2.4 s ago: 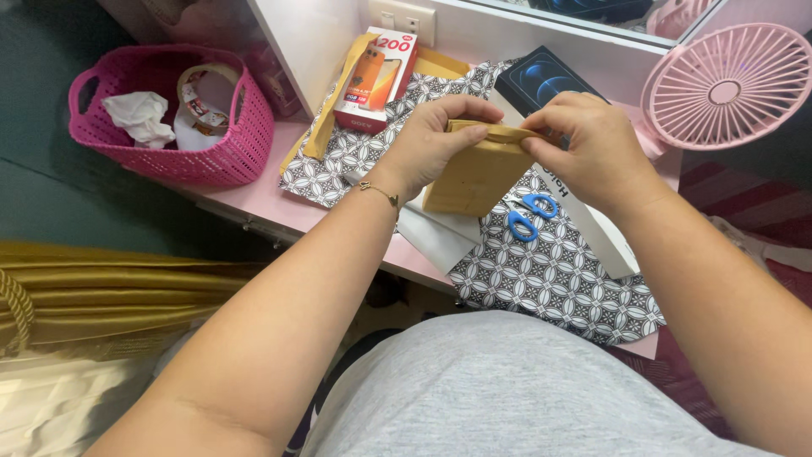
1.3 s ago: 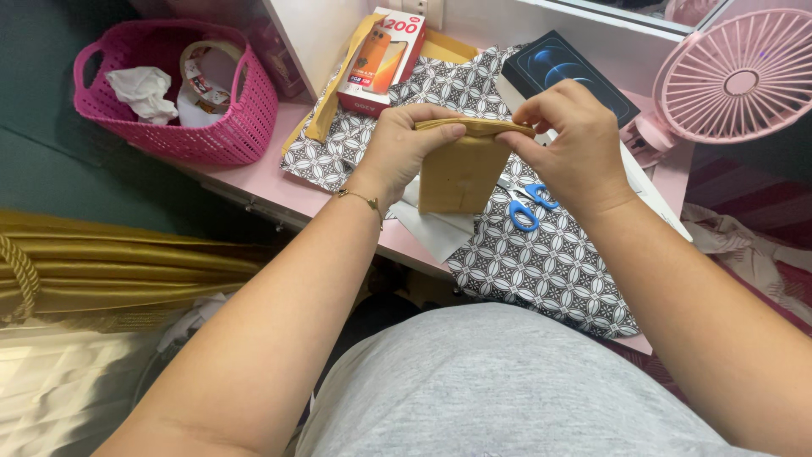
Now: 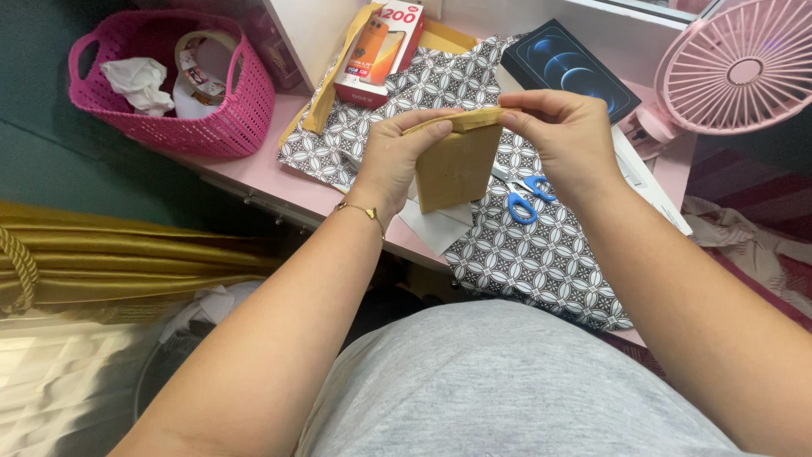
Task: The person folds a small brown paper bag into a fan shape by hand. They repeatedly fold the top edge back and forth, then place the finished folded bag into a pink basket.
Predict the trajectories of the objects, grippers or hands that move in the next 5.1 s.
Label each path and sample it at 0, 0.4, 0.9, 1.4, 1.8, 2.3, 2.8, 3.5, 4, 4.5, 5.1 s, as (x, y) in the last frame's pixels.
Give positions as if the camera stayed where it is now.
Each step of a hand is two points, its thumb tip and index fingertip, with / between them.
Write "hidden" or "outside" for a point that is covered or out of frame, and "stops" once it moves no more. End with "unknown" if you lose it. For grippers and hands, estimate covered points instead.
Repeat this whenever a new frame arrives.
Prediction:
brown paper bag with pleated top: (457, 161) (456, 163) (457, 167) (456, 172) (458, 174) (458, 175) (465, 176) (459, 181) (460, 180) (484, 176) (483, 157)
left hand: (448, 127)/(458, 116) (450, 128)/(458, 117) (453, 134)/(457, 125) (442, 135)/(442, 130) (452, 155)/(448, 139) (452, 152)/(445, 139) (454, 161)/(445, 141) (438, 161)/(438, 147) (423, 147)/(432, 142) (458, 162)/(468, 147) (458, 172)/(464, 126)
right hand: (502, 117)/(500, 102) (491, 121)/(496, 110) (480, 129)/(484, 126) (471, 138)/(474, 128) (472, 146)/(473, 135) (468, 141)/(469, 138) (472, 149)/(471, 142) (467, 160)/(480, 149) (470, 160)/(486, 146) (475, 150)/(501, 143) (500, 113)/(505, 125)

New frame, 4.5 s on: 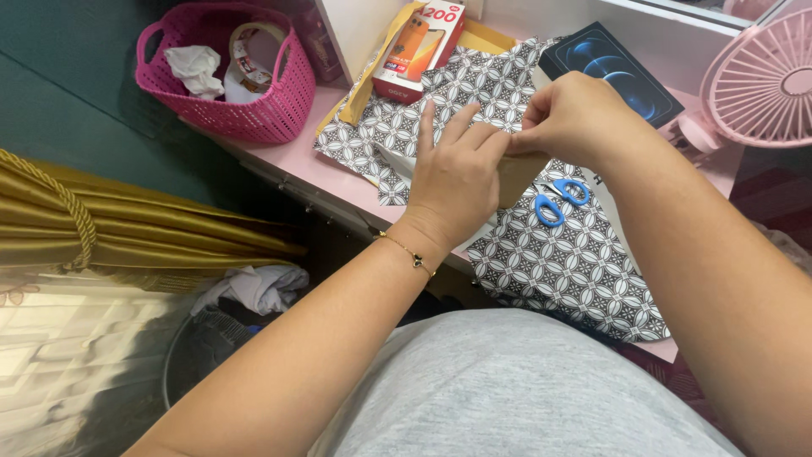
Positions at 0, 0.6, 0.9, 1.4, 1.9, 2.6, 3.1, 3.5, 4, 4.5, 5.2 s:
brown paper bag with pleated top: (518, 175) (518, 156) (524, 152) (527, 148) (529, 142) (523, 123) (531, 101) (499, 146) (477, 153) (471, 149) (460, 137)
left hand: (493, 159)/(504, 145) (491, 170)/(501, 124) (499, 165)/(509, 116) (509, 165)/(514, 119) (504, 177)/(516, 121) (499, 164)/(517, 97) (500, 99)/(546, 42) (475, 124)/(512, 97) (459, 180)/(482, 130) (452, 187)/(474, 150) (453, 192)/(474, 174)
right hand: (510, 149)/(537, 143) (540, 111)/(544, 125) (563, 134)/(550, 119) (550, 123)/(551, 115) (551, 121)/(551, 112) (529, 123)/(531, 98) (558, 82)/(561, 53) (517, 139)/(518, 116) (486, 155)/(494, 125) (506, 130)/(512, 126) (452, 92)/(462, 74)

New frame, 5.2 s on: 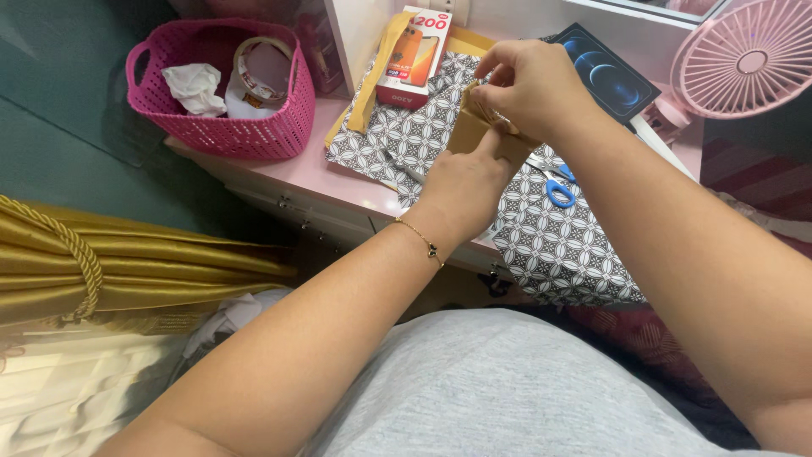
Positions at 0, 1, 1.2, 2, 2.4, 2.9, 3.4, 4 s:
left hand: (483, 190)/(501, 171) (491, 190)/(501, 171) (493, 186)/(510, 149) (486, 190)/(509, 149) (487, 188)/(505, 153) (488, 187)/(499, 162) (483, 189)/(499, 164) (486, 191)/(499, 169)
right hand: (478, 94)/(485, 76) (523, 90)/(527, 89) (522, 88)/(526, 85) (540, 122)/(547, 114) (530, 116)/(534, 104) (545, 107)/(541, 98) (543, 93)/(547, 105) (539, 69)/(539, 64)

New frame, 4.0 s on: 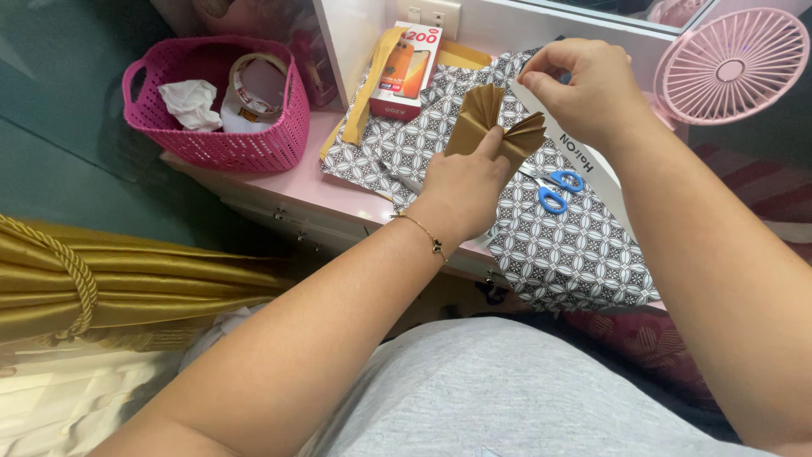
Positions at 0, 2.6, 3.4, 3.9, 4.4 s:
brown paper bag with pleated top: (486, 136) (476, 141) (484, 139) (482, 153) (491, 155)
piece of clear tape: hidden hidden hidden (507, 104) (497, 136)
left hand: (481, 198)/(493, 177) (471, 199)/(478, 197) (471, 200)/(486, 184) (465, 203)/(486, 161) (461, 206)/(498, 159)

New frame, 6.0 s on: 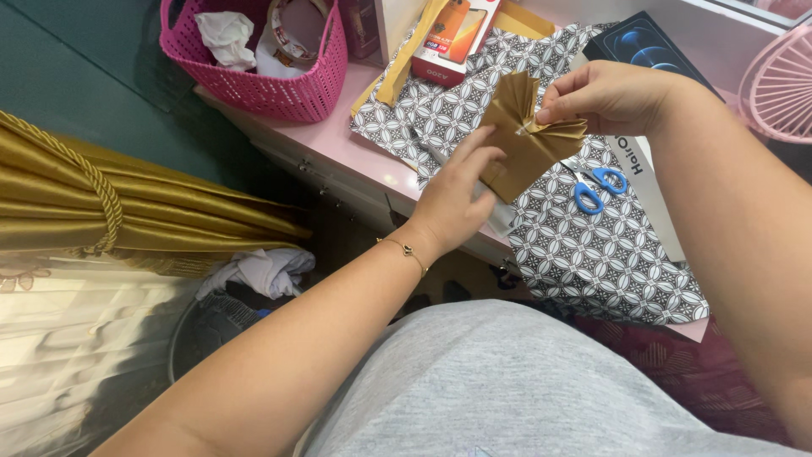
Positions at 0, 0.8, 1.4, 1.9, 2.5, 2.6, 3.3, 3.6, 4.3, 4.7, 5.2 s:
brown paper bag with pleated top: (524, 142) (526, 147) (525, 146) (523, 151) (519, 155) (519, 155) (513, 154) (513, 156) (517, 155) stops
left hand: (486, 192)/(501, 157) (522, 137)/(518, 138) (520, 124)/(517, 138) (519, 129)/(509, 145) (512, 141)/(506, 154) (509, 142)/(501, 159) (505, 151)/(498, 170) (509, 148)/(493, 170) (519, 137)/(502, 161) (522, 138)/(509, 157) (514, 140)/(505, 162)
right hand: (545, 115)/(547, 119) (544, 118)/(546, 119) (542, 112)/(542, 117) (539, 119)/(539, 125) (534, 123)/(522, 135) (533, 124)/(520, 136) (537, 120)/(508, 137) (533, 120)/(506, 138) (535, 127)/(525, 138) (531, 130)/(528, 136) (535, 133)/(515, 139)

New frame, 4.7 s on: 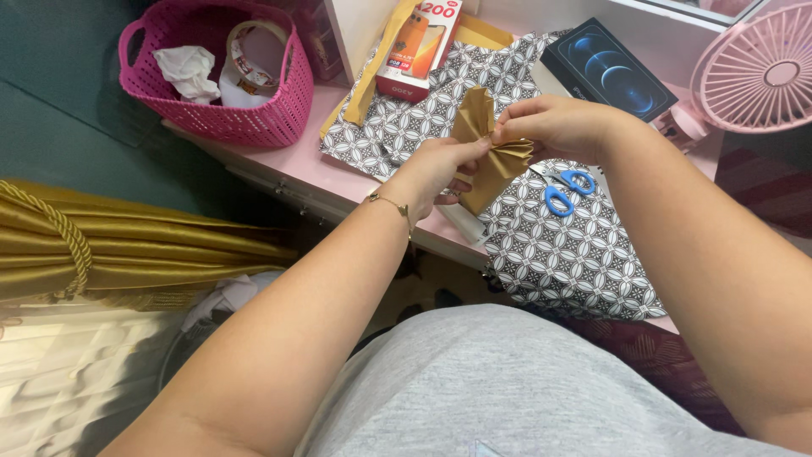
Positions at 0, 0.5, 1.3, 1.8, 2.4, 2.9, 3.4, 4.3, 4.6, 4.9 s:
brown paper bag with pleated top: (490, 159) (489, 157) (491, 144) (459, 157) (436, 128) (418, 105) (424, 101) (485, 137) (478, 145) (472, 148)
left hand: (487, 143)/(479, 162) (480, 145)/(476, 167) (470, 143)/(467, 148) (463, 131)/(454, 100) (407, 81)/(404, 69) (384, 60)/(380, 52) (412, 101)/(409, 75) (495, 119)/(490, 85) (486, 132)/(483, 99) (460, 118)/(464, 96)
right hand: (496, 135)/(495, 140) (501, 137)/(484, 144) (503, 180)/(501, 145) (505, 156)/(485, 138) (470, 149)/(454, 134) (469, 147)/(459, 142) (462, 176)/(455, 157) (529, 80)/(511, 78) (513, 92)/(501, 82) (544, 59)/(521, 69)

